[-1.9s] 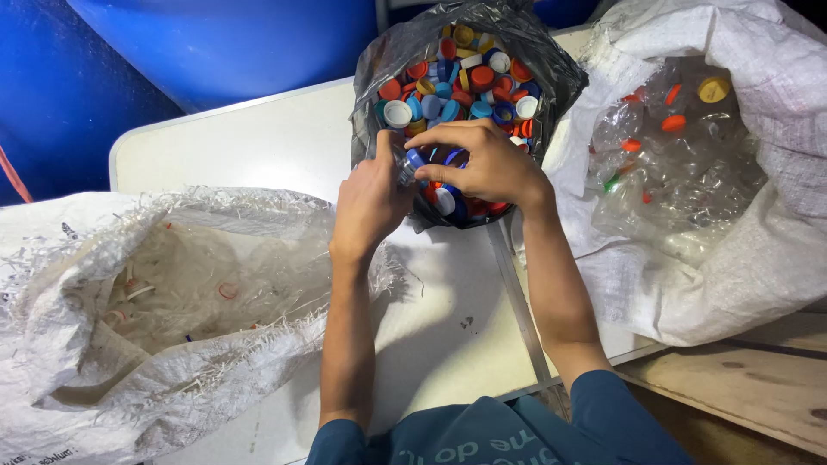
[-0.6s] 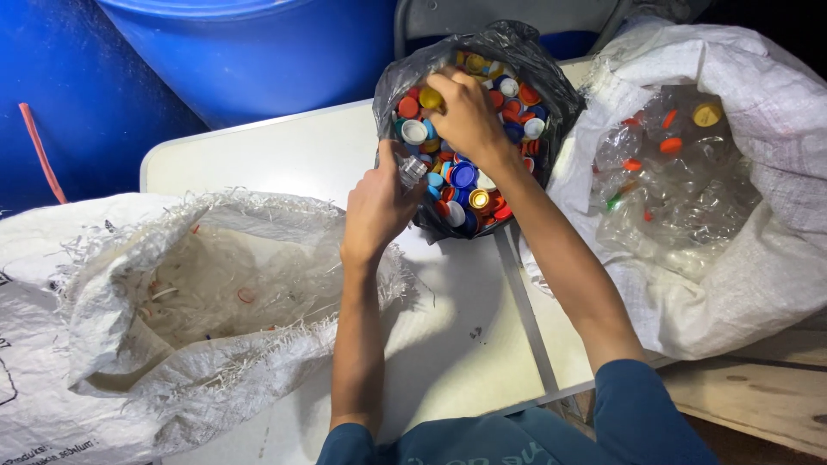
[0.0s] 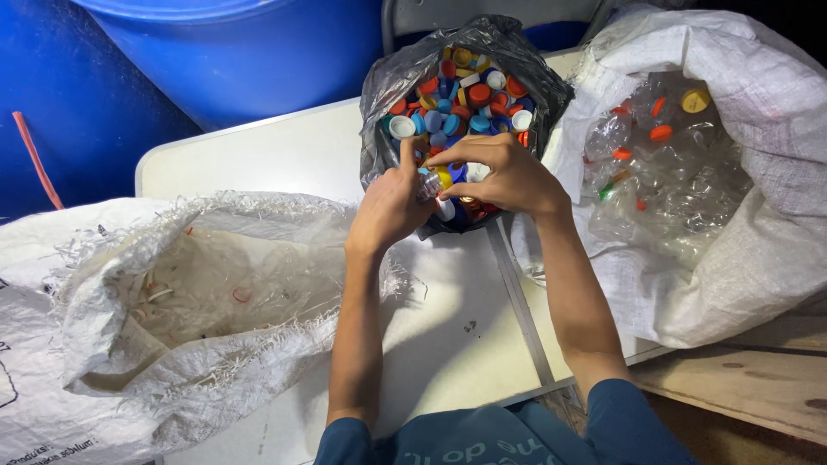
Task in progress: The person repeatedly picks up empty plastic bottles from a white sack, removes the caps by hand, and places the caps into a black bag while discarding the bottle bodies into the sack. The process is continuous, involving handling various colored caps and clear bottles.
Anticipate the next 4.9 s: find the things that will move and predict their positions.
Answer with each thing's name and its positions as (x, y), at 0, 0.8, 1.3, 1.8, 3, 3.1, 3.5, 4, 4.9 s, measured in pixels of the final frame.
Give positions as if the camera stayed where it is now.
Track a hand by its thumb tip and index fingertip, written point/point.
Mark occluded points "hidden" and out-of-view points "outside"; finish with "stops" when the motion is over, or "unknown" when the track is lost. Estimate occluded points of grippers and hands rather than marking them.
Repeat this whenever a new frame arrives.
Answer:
clear plastic bottle: (425, 186) (424, 188) (432, 200) (439, 195) (437, 220) (438, 219) (447, 199) (520, 217) (668, 151)
yellow bottle cap: (442, 177) (439, 181) (444, 197) (462, 155) (454, 238) (455, 236) (489, 194) (600, 219) hidden
left hand: (438, 199)/(419, 140) (437, 192)/(420, 133) (454, 225)/(437, 140) (461, 221)/(452, 207) (435, 240)/(440, 216) (439, 233)/(446, 208) (455, 221)/(445, 181) (512, 244)/(523, 194) (577, 258)/(599, 187)
right hand: (444, 197)/(433, 163) (452, 205)/(436, 170) (437, 231)/(431, 185) (474, 175)/(441, 141) (411, 238)/(436, 241) (411, 237)/(434, 241) (446, 230)/(460, 179) (572, 245)/(598, 211) (687, 152)/(729, 128)

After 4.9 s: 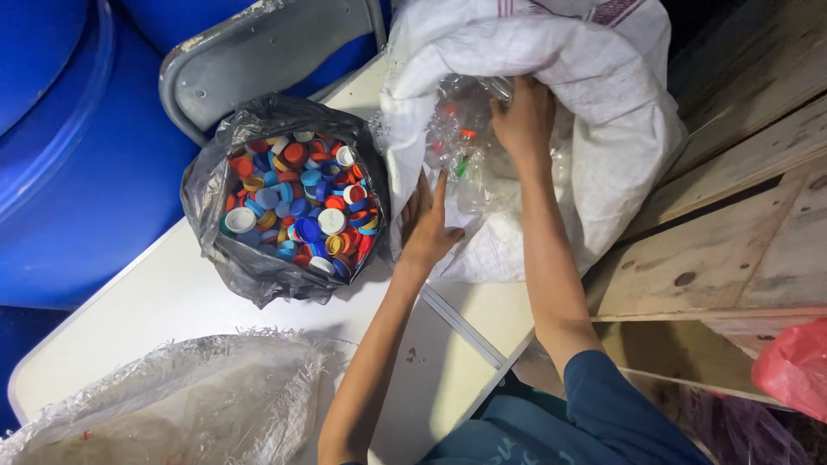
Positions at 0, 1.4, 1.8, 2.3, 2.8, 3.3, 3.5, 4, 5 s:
clear plastic bottle: hidden (203, 452) (187, 432) (171, 416) (170, 345) (237, 296) (250, 278) (250, 287) (272, 279)
left hand: (464, 236)/(442, 169) outside/(127, 455) (160, 427)/(150, 415) (190, 439)/(113, 409) (212, 363)/(173, 347) (221, 306)/(211, 277) (229, 288)/(238, 273) (282, 278)/(241, 269) (303, 278)/(262, 261)
right hand: (494, 100)/(510, 64) (252, 432)/(197, 425) (212, 419)/(161, 412) (174, 380)/(133, 354) (248, 248)/(233, 245) (356, 239)/(344, 237) (355, 249)/(345, 236) (325, 221)/(323, 212) (309, 222)/(292, 201)

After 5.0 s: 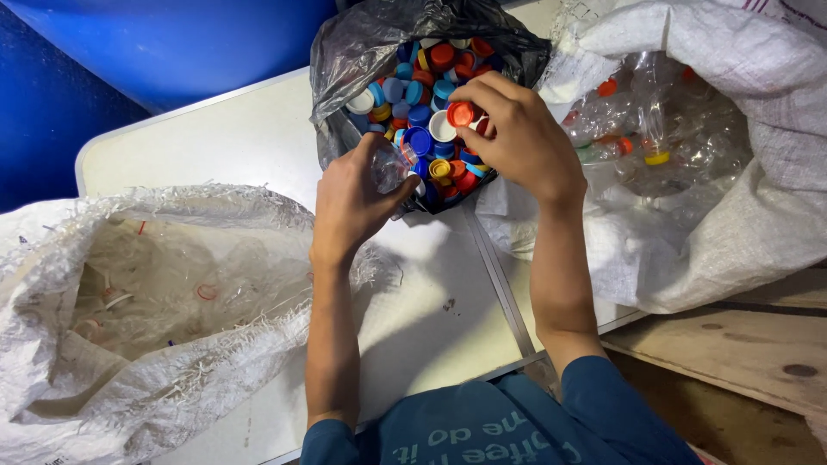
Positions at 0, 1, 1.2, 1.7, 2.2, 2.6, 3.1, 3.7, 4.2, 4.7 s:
clear plastic bottle: (388, 168) (384, 197) (380, 199) (363, 190) (365, 194) (358, 200) (371, 212) (370, 189) (377, 194) (427, 184)
orange-red bottle cap: hidden hidden hidden (386, 157) (371, 188) (365, 198) (385, 217) hidden hidden (471, 164)
left hand: (418, 182)/(386, 146) (395, 221)/(386, 164) (392, 223)/(381, 163) (389, 204)/(370, 158) (397, 206)/(378, 162) (390, 214)/(376, 181) (400, 234)/(395, 200) (402, 192)/(374, 154) (412, 202)/(382, 147) (439, 211)/(413, 140)
right hand: (455, 129)/(453, 98) (414, 148)/(405, 134) (413, 153)/(411, 138) (411, 168)/(403, 135) (400, 196)/(385, 165) (385, 208)/(379, 172) (404, 226)/(389, 193) (377, 166)/(396, 166) (390, 155)/(409, 168) (426, 181)/(435, 145)

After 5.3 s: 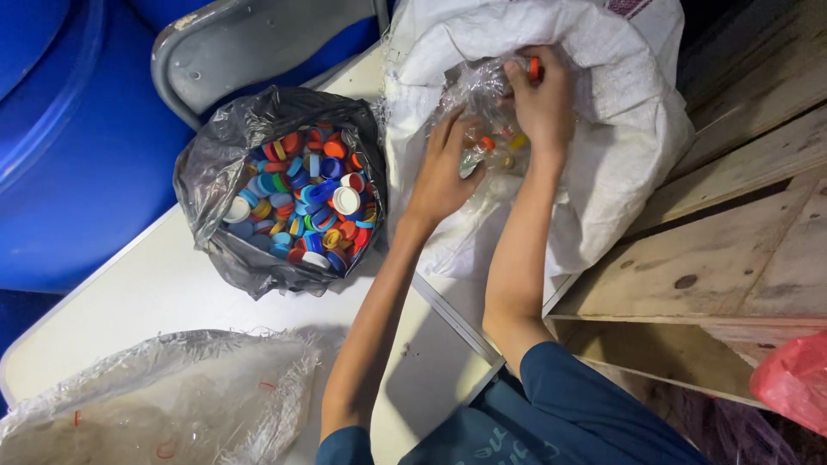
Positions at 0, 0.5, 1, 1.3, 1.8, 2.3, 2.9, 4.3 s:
clear plastic bottle: (483, 88) (482, 64) (458, 91) (439, 109) hidden hidden (462, 98) (462, 98)
orange-red bottle cap: (532, 67) (516, 47) (498, 84) hidden hidden hidden (507, 83) (507, 83)
clear plastic bottle: hidden hidden hidden hidden hidden hidden (161, 440) (236, 314)
left hand: (485, 166)/(477, 119) (479, 117)/(462, 63) (465, 146)/(447, 105) (451, 174)/(431, 134) (200, 438)/(193, 427) outside (161, 437)/(157, 420) (255, 304)/(233, 287)
right hand: (503, 65)/(509, 61) (507, 65)/(518, 45) (473, 82)/(486, 77) (454, 129)/(458, 115) outside/(195, 463) outside (201, 446)/(177, 435) (247, 288)/(242, 280)

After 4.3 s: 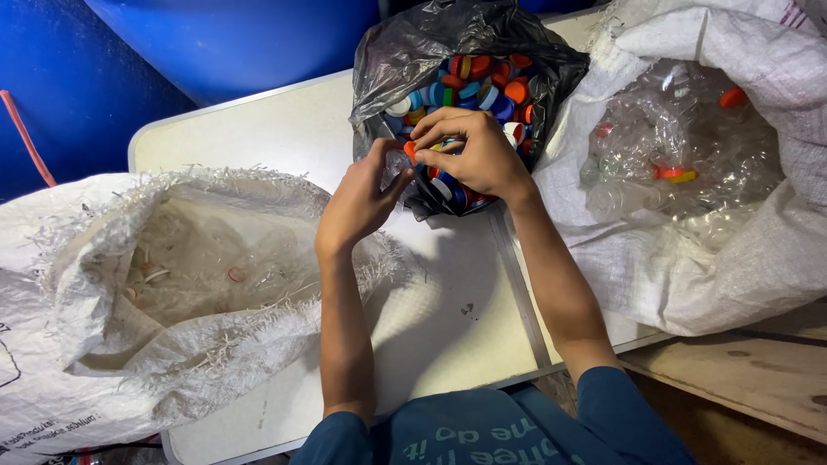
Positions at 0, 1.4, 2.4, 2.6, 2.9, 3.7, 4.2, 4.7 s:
clear plastic bottle: (393, 171) (391, 173) (447, 167) (508, 180) (688, 156) (667, 132) (647, 107) (647, 107)
orange bottle cap: (412, 150) (418, 156) (470, 142) (539, 155) (747, 161) (712, 113) (688, 99) (688, 99)
left hand: (417, 171)/(401, 146) (419, 181)/(405, 153) (482, 170)/(453, 116) (562, 199)/(529, 125) (662, 216)/(667, 156) (678, 221)/(700, 182) (624, 206)/(638, 156) (309, 243)/(293, 237)
right hand: (418, 153)/(417, 143) (408, 169)/(418, 144) (463, 138)/(491, 141) (539, 161)/(560, 145) (743, 154)/(791, 139) (734, 146)/(760, 119) (633, 117)/(655, 77) (324, 260)/(305, 232)

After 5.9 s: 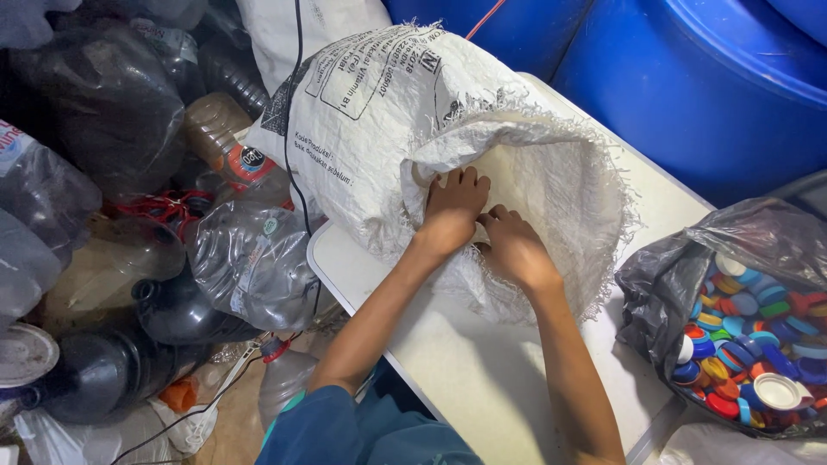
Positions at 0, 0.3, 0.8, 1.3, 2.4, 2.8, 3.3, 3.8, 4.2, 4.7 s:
clear plastic bottle: hidden hidden hidden (505, 222) (582, 236) (730, 312) (741, 330) (723, 306) (717, 302) (710, 296)
left hand: (470, 217)/(479, 190) (468, 210)/(481, 184) (498, 203)/(490, 184) (499, 204)/(500, 184) (622, 268)/(605, 237) (776, 377)/(756, 319) (775, 374)/(775, 331) (758, 321)/(765, 306) (762, 335)/(750, 301) (719, 312)/(731, 292)
right hand: (485, 248)/(478, 219) (489, 240)/(488, 217) (485, 254)/(492, 222) (526, 228)/(526, 207) (739, 354)/(729, 313) outside (774, 423)/(763, 396) (718, 376)/(700, 342) (700, 387)/(696, 348) (691, 370)/(706, 346)

